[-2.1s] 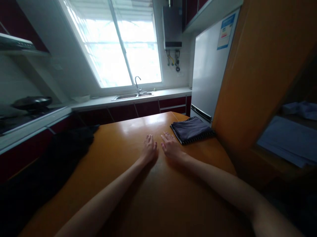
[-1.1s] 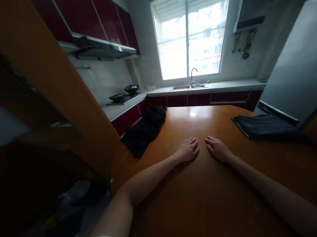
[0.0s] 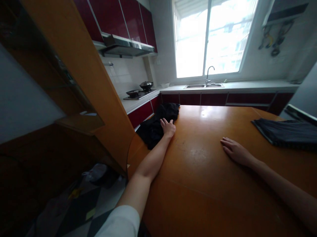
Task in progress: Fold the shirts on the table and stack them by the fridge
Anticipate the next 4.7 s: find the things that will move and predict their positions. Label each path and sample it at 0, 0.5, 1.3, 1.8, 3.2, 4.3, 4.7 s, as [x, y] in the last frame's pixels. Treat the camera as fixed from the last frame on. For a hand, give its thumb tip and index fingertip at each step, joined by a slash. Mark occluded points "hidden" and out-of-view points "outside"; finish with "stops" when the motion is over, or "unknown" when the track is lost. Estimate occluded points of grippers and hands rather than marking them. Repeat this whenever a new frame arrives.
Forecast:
black polo shirt: [162, 118] [163, 119] [177, 122] [190, 130] [195, 133] [198, 136] [205, 135]
left hand: [173, 125]/[172, 121] [174, 124]/[170, 119] [207, 139]/[209, 131] [216, 148]/[222, 150] [223, 152]/[224, 150] [189, 145]/[190, 134] [212, 165]/[216, 158]
right hand: [223, 147]/[219, 141] [222, 145]/[218, 141] [226, 141]/[221, 137] [226, 139]/[221, 136] [228, 138]/[221, 135] [218, 145]/[214, 137] [220, 152]/[210, 145]

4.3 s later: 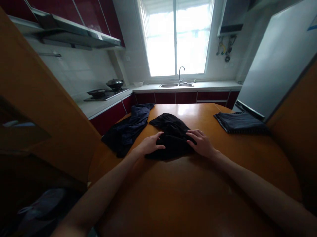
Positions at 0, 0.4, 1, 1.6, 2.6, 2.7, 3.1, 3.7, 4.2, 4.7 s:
black polo shirt: [172, 135] [178, 133] [191, 132] [189, 132] [186, 133] [186, 133] [186, 133] [178, 122] [176, 125] [179, 134]
left hand: [163, 146]/[164, 135] [183, 162]/[186, 154] [165, 137]/[166, 131] [161, 142]/[160, 137] unknown
right hand: [188, 141]/[184, 135] [190, 148]/[181, 143] [220, 128]/[214, 127] [211, 135]/[210, 131] [218, 131]/[216, 130] [219, 130]/[216, 128] [222, 122]/[218, 121] [196, 94]/[199, 87] [186, 141]/[185, 139] [206, 154]/[201, 156]

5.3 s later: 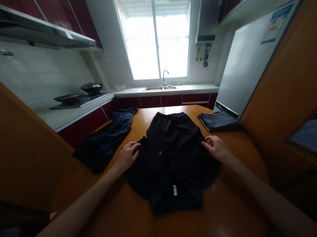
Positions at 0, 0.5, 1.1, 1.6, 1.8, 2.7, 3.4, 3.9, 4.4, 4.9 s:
black polo shirt: [172, 155] [173, 154] [175, 152] [175, 153] [177, 153] [176, 169] [175, 170] [173, 163] [171, 156] [172, 158]
left hand: [139, 149]/[141, 145] [131, 149]/[133, 144] [125, 154]/[130, 150] [151, 215]/[159, 195] [155, 207]/[160, 204] [148, 121]/[147, 122] [152, 120]/[152, 119] [141, 116]/[141, 115] [143, 114]/[141, 112] [165, 122]/[164, 119]
right hand: [202, 142]/[204, 142] [221, 144]/[218, 138] [223, 146]/[220, 143] [208, 210]/[197, 194] [213, 201]/[203, 204] [187, 117]/[187, 117] [184, 117]/[182, 117] [192, 113]/[192, 114] [187, 106]/[190, 104] [172, 120]/[173, 117]

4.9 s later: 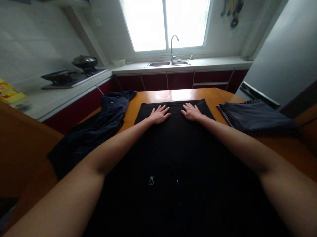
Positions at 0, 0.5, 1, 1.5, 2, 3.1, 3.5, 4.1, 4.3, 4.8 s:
left hand: [171, 113]/[169, 108] [175, 110]/[175, 105] [165, 121]/[167, 114] [134, 143]/[134, 131] [105, 181]/[108, 159] outside [130, 205]/[134, 178] [164, 168]/[158, 150] [177, 155]/[175, 140] [155, 120]/[151, 114]
right hand: [181, 111]/[183, 106] [174, 111]/[173, 106] [179, 118]/[180, 111] [204, 139]/[203, 128] [251, 160]/[249, 145] outside [171, 221]/[162, 192] [201, 175]/[208, 155] [184, 152]/[186, 137] [196, 115]/[202, 109]

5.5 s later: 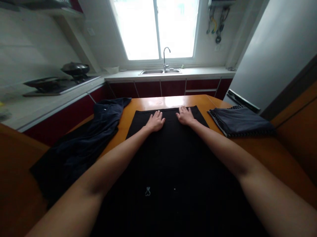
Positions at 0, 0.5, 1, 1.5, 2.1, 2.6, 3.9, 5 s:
black polo shirt: [172, 171] [172, 171] [172, 171] [172, 171] [172, 171] [172, 171] [175, 172] [178, 176]
left hand: [164, 118]/[161, 112] [150, 115]/[145, 110] [152, 116]/[147, 112] [160, 149]/[156, 138] unknown
right hand: [176, 113]/[180, 107] [189, 108]/[192, 104] [189, 111]/[191, 107] [187, 141]/[188, 132] [186, 186]/[184, 165] [192, 181]/[191, 162] [134, 216]/[129, 188] [131, 198]/[124, 199]

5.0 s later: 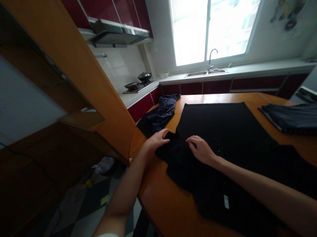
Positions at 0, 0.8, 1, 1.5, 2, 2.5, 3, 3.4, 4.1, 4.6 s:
left hand: [169, 140]/[169, 130] [183, 137]/[185, 133] [173, 130]/[176, 128] [174, 134]/[177, 132] [176, 132]/[178, 133] [179, 131]/[178, 134] [178, 134]/[178, 134] [175, 129]/[178, 127] [191, 160]/[193, 143] [171, 178]/[182, 167]
right hand: [190, 142]/[185, 143] [188, 143]/[187, 136] [188, 147]/[189, 142] [193, 142]/[189, 135] [195, 144]/[190, 140] [196, 142]/[189, 140] [198, 143]/[190, 144] [198, 145]/[192, 147] [193, 146]/[190, 139] [193, 146]/[190, 139]

